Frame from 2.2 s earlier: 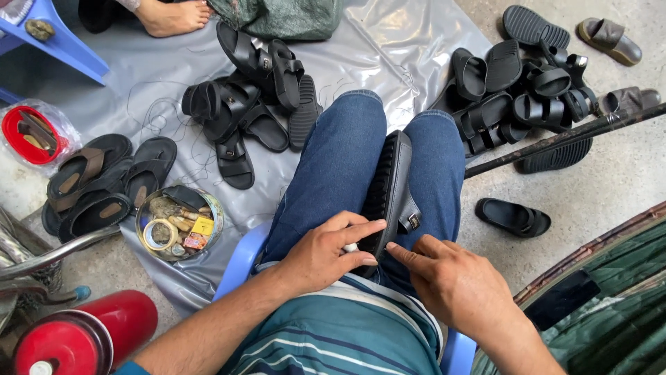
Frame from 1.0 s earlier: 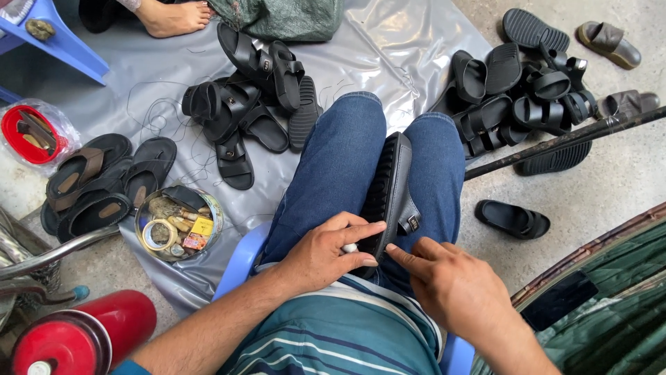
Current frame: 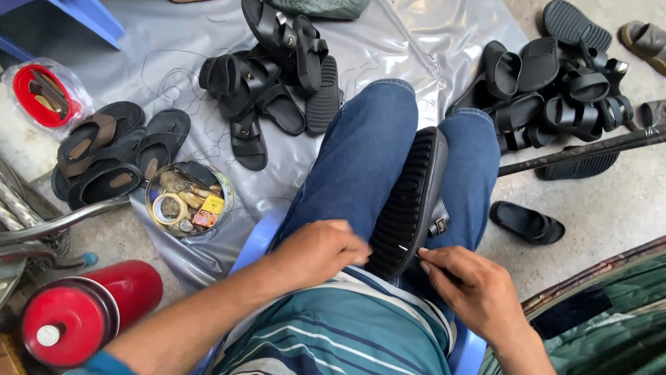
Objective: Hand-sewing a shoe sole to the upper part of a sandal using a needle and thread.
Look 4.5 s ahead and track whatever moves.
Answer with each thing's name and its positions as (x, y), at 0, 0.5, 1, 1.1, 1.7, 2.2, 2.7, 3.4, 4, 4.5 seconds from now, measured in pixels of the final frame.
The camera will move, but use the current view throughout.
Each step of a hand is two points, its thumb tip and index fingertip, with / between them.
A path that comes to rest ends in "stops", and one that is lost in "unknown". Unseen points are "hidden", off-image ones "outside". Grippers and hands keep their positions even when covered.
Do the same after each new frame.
black sandal with buckle and ridged sole: (412, 202) (417, 199) (414, 197) (414, 192) (434, 181) (456, 173) (454, 174) (458, 179) (459, 175) (450, 178)
sewing awl with metal needle: (420, 257) (409, 262) (424, 255) (427, 254) (444, 246) (448, 235) (439, 240) (441, 237) (444, 235) (446, 223)
thin dark sewing thread: hidden (385, 254) hidden hidden hidden hidden hidden hidden (420, 227) hidden
left hand: (360, 258)/(366, 256) (380, 252)/(387, 245) (369, 258)/(411, 244) (372, 252)/(409, 245) (393, 250)/(411, 214) (422, 247)/(430, 232) (413, 226)/(414, 227) (415, 264)/(419, 261) (420, 259)/(422, 254) (399, 241)/(400, 245)
right hand: (430, 272)/(424, 256) (421, 277)/(413, 259) (423, 283)/(409, 254) (451, 294)/(425, 251) (435, 256)/(428, 255) (438, 236)/(429, 237) (431, 243)/(420, 246) (464, 227)/(457, 228) (441, 241)/(441, 227) (440, 225)/(440, 217)

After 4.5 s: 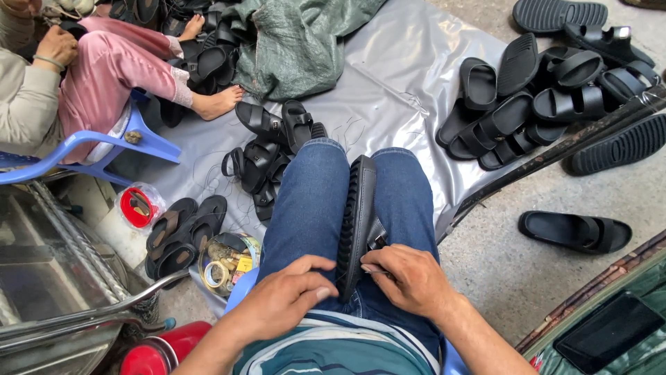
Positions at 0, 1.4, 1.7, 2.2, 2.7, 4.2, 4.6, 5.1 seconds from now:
sewing awl with metal needle: (377, 269) (377, 268) (375, 270) (392, 286) (374, 277) (376, 283) (368, 288) (371, 288)
left hand: (321, 294)/(330, 298) (343, 293)/(345, 263) (335, 284)/(349, 268) (251, 247)/(260, 243) (359, 297)/(353, 280) (356, 300)/(352, 290) (347, 305)/(339, 291) (337, 304)/(330, 288)
right hand: (372, 271)/(367, 263) (366, 269)/(365, 262) (364, 270)/(366, 264) (388, 304)/(379, 278) (409, 293)/(378, 276) (399, 303)/(375, 284) (384, 300)/(369, 285) (394, 310)/(367, 284)

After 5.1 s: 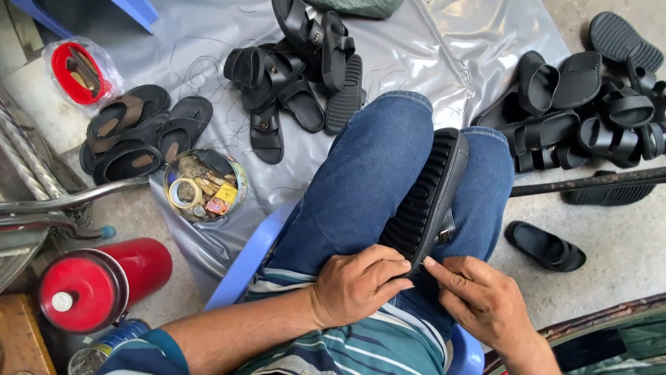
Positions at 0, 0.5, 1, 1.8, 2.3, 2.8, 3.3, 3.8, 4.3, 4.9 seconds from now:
black sandal with buckle and ridged sole: (430, 200) (432, 202) (440, 205) (440, 205) (441, 209) (436, 210) (436, 212) (430, 216) (436, 208) (431, 215)
sewing awl with metal needle: (425, 267) (425, 265) (429, 270) hidden hidden (490, 289) (468, 283) (446, 276) (442, 264) (433, 268)
left hand: (406, 281)/(405, 263) (405, 281)/(407, 266) (383, 285)/(391, 284) (415, 282)/(432, 254) (414, 275)/(420, 271) (395, 296)/(402, 290) (396, 305)/(401, 297) (375, 276)/(388, 273) (396, 290)/(410, 251) (372, 238)/(374, 219)
right hand: (443, 293)/(426, 263) (438, 284)/(435, 266) (441, 293)/(432, 268) (502, 322)/(480, 275) (453, 290)/(439, 287) (463, 291)/(458, 293) (559, 306)/(548, 288) (444, 279)/(443, 266) (442, 273)/(440, 257) (465, 302)/(435, 267)

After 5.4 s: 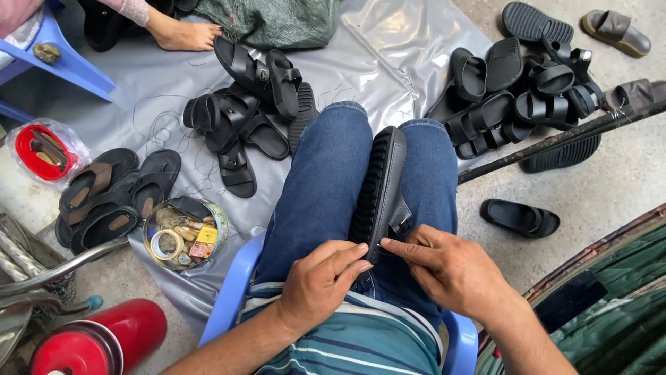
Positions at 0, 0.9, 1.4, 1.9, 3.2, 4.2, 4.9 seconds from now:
sewing awl with metal needle: (383, 246) (384, 262) (390, 256) hidden (397, 253) (389, 243) (384, 242)
left hand: (364, 268)/(364, 249) (330, 279)/(333, 281) (358, 264)/(378, 241) (396, 274)/(402, 253) (335, 294)/(344, 303) (337, 238)/(336, 219) (366, 263)/(365, 243)
right hand: (419, 268)/(385, 243) (397, 275)/(387, 260) (404, 275)/(392, 255) (458, 292)/(428, 255) (393, 258)/(391, 249) (422, 268)/(392, 243) (417, 266)/(385, 240)

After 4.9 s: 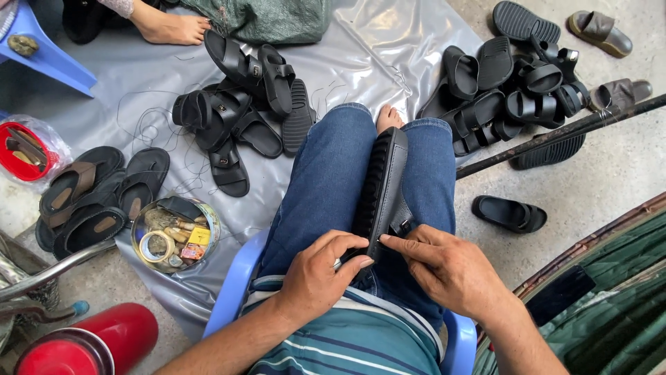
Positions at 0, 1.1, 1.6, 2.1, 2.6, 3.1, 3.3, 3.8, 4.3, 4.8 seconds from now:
black sandal with buckle and ridged sole: (383, 198) (381, 193) (384, 200) (385, 193) (388, 173) (368, 194) (368, 194) (380, 205) (383, 195) (380, 200)
sewing awl with metal needle: (383, 242) (385, 241) (397, 248) (407, 225) (404, 236) (401, 247) (402, 244) (405, 236) (408, 228) (408, 223)
left hand: (364, 263)/(363, 243) (363, 260)/(368, 247) (359, 249)/(364, 239) (352, 240)/(386, 223) (378, 243)/(383, 240) (351, 259)/(352, 254) (354, 259)/(355, 255) (331, 246)/(342, 233) (364, 269)/(366, 225) (280, 189)/(280, 204)
right hand: (416, 265)/(384, 239) (398, 251)/(393, 240) (402, 262)/(396, 242) (443, 274)/(408, 232) (407, 248)/(398, 244) (395, 268)/(394, 266) (499, 259)/(482, 252) (414, 261)/(411, 252) (401, 228)/(394, 220) (426, 255)/(406, 227)

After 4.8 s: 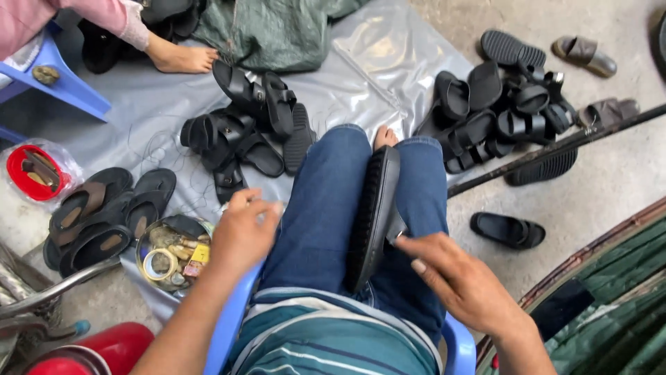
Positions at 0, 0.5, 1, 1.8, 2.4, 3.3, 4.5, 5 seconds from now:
sewing awl with metal needle: (402, 237) (380, 247) (383, 244) (389, 247) (388, 247) hidden (391, 243) (395, 238)
left hand: (282, 207)/(281, 222) (363, 268)/(359, 245) (364, 263)/(364, 246) (331, 273)/(335, 272) (346, 255)/(382, 232) (376, 264)/(378, 262) (340, 293)/(346, 300) (348, 260)/(360, 243)
right hand: (419, 268)/(400, 242) (411, 265)/(380, 246) (409, 262)/(384, 243) (404, 264)/(391, 247) (398, 267)/(383, 247) (403, 263)/(407, 274) (385, 246)/(382, 237) (382, 237)/(382, 233)

